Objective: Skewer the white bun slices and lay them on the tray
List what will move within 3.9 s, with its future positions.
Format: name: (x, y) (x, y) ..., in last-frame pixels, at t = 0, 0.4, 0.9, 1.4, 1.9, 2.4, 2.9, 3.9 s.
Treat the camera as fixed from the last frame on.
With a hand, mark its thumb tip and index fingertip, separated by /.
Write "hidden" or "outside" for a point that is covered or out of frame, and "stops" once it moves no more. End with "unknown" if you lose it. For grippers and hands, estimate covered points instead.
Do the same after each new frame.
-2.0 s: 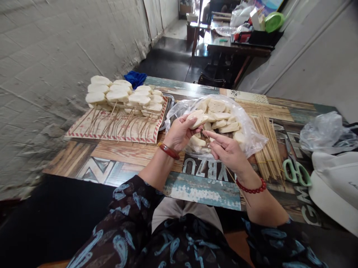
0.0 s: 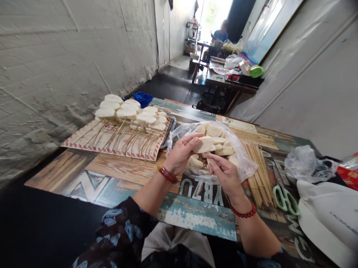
white bun slice: (205, 144) (207, 146) (209, 150) (211, 152) (212, 154) (214, 156) (206, 148) (203, 147)
bamboo skewer: (220, 183) (221, 184) (222, 186) (222, 187) (222, 189) (223, 191) (222, 187) (217, 182)
left hand: (203, 140)/(205, 137) (205, 144)/(209, 144) (209, 148)/(213, 148) (210, 149)/(213, 148) (210, 150)/(215, 149) (212, 153)/(218, 152) (205, 142)/(207, 144) (208, 144)/(206, 146)
right hand: (209, 163)/(203, 156) (211, 163)/(206, 159) (211, 163)/(207, 164) (211, 164)/(209, 168) (212, 165)/(210, 172) (213, 165)/(212, 175) (209, 163)/(206, 167) (207, 165)/(207, 174)

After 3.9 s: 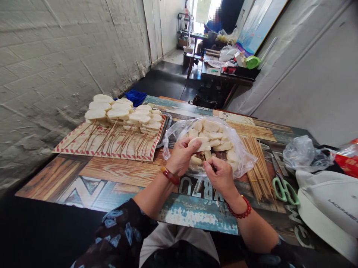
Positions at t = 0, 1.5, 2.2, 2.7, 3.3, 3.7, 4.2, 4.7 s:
bamboo skewer: (216, 179) (219, 184) (221, 184) (222, 185) (223, 186) (222, 187) (222, 188) (224, 191)
right hand: (205, 162)/(206, 172) (208, 162)/(201, 153) (208, 161)/(201, 151) unknown

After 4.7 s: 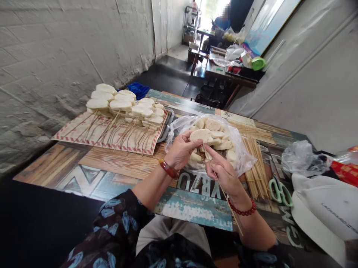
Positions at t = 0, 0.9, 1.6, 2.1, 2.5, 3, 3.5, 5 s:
white bun slice: (201, 136) (200, 136) (200, 138) (198, 138) (198, 139) (200, 140) (207, 144) (208, 143)
bamboo skewer: (222, 188) (219, 185) (217, 183) (216, 182) (214, 181) (215, 181) (219, 183) (217, 178)
left hand: (206, 142)/(203, 135) (206, 141)/(203, 136) (200, 134)/(203, 135) (195, 130)/(201, 130) (197, 132)/(201, 133) (200, 135)/(203, 136) (204, 141)/(210, 137) (206, 136)/(208, 144)
right hand: (210, 164)/(203, 144) (208, 160)/(203, 144) (207, 159)/(202, 145) (207, 160)/(201, 148) (206, 158)/(200, 155) (206, 157)/(200, 155) (209, 160)/(204, 161) (208, 154)/(204, 157)

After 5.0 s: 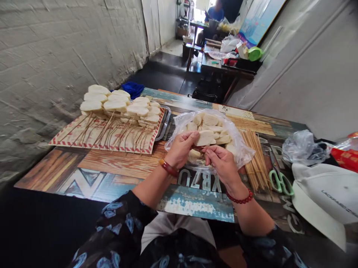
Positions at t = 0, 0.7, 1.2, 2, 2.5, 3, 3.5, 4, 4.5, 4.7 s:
white bun slice: (205, 138) (218, 132) (231, 128) (235, 127) (233, 128) (226, 127) (224, 127) (222, 130) (220, 127) (218, 125)
bamboo skewer: (216, 173) (224, 164) (229, 159) (231, 160) (231, 161) (226, 161) (225, 162) (221, 163) stops
white bun slice: hidden hidden (198, 129) (198, 129) (198, 129) (193, 126) (192, 123) (208, 123) (208, 132) (207, 129)
left hand: (203, 132)/(205, 140) (197, 126)/(199, 129) (194, 128)/(193, 128) (191, 132)/(193, 129) (182, 138)/(182, 130) (181, 136)/(178, 127) (178, 130)/(177, 132) (194, 127)/(193, 126) (193, 129)/(194, 126) (195, 132)/(194, 124)
right hand: (206, 150)/(202, 153) (216, 143)/(213, 143) (229, 137)/(224, 140) (233, 136)/(227, 138) (232, 136)/(226, 138) (227, 136)/(219, 140) (223, 137)/(216, 141) (221, 139)/(215, 142) (220, 140)/(211, 139) (219, 141)/(211, 139)

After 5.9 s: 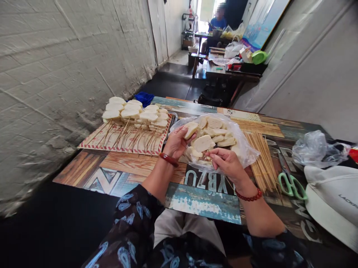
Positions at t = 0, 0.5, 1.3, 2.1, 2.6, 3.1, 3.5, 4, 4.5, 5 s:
white bun slice: (203, 143) (205, 138) (207, 139) (210, 140) (202, 147) stops
bamboo skewer: (224, 168) (224, 169) (224, 169) (228, 170) (226, 174) (225, 175) stops
white bun slice: (190, 130) (197, 132) (199, 138) (198, 139) (190, 131) (191, 133) stops
left hand: (190, 129)/(190, 126) (196, 130)/(198, 128) (207, 137)/(208, 142) (202, 133)/(205, 137) (189, 128)/(188, 125) (191, 129)/(190, 126) stops

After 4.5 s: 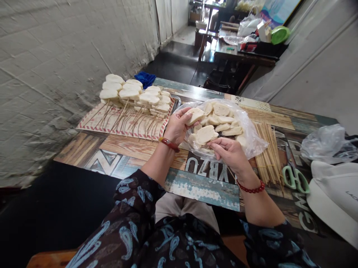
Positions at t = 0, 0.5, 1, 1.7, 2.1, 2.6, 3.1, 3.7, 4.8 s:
white bun slice: (195, 116) (196, 117) (198, 118) (199, 118) (196, 117) (199, 118) stops
left hand: (193, 113)/(192, 109) (196, 114)/(193, 109) (200, 116)/(199, 112) (199, 114)/(199, 111) (195, 112)/(197, 109) (200, 114)/(201, 112) (202, 115)/(202, 113) (203, 116)/(203, 115) (200, 114)/(201, 111)

